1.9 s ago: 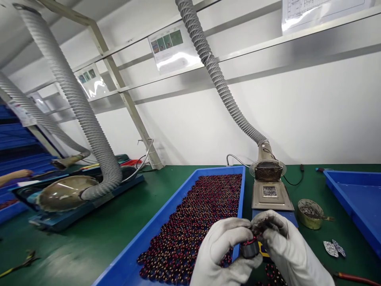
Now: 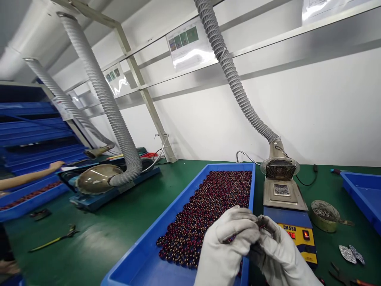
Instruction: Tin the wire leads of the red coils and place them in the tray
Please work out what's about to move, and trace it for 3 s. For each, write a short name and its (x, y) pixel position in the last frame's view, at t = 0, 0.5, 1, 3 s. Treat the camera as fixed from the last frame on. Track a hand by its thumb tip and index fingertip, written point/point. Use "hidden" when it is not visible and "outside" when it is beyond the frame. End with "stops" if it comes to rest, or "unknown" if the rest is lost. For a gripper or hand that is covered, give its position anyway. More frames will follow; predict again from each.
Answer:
red wire-wound ring coil: (260, 229) (262, 226) (253, 237) (264, 237)
left hand: (253, 228)/(257, 228) (258, 237)/(263, 215) (227, 218)/(231, 222) (234, 224)/(237, 216)
right hand: (258, 235)/(257, 222) (272, 228)/(262, 217) (258, 233)/(253, 224) (261, 242)/(264, 261)

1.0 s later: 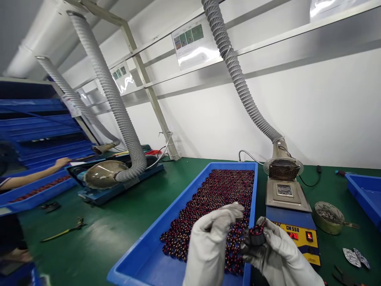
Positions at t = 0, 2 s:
red wire-wound ring coil: (257, 236) (269, 237)
left hand: (232, 216)/(235, 220) (239, 222)/(242, 214)
right hand: (262, 232)/(257, 223) (265, 241)/(269, 260)

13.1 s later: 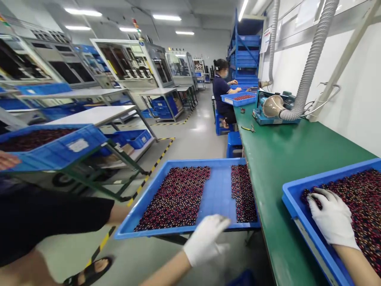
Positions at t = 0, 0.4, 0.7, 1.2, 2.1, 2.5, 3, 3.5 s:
blue tray with two groups of coils: (193, 197) (193, 206) (184, 229) (177, 271) (195, 282) (192, 276) (205, 256) (213, 244)
left hand: (228, 241)/(228, 227) (195, 239)/(193, 234) (180, 278)/(185, 270) outside (199, 234)/(201, 218) (201, 223)/(202, 212) (223, 226)/(216, 211) unknown
right hand: (311, 198)/(311, 196) (325, 207)/(322, 204) (284, 204)/(281, 201) outside outside outside outside outside

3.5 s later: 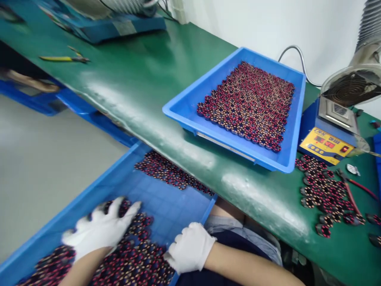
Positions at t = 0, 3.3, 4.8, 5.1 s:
blue tray with two groups of coils: (122, 226) hidden (102, 262) (103, 261)

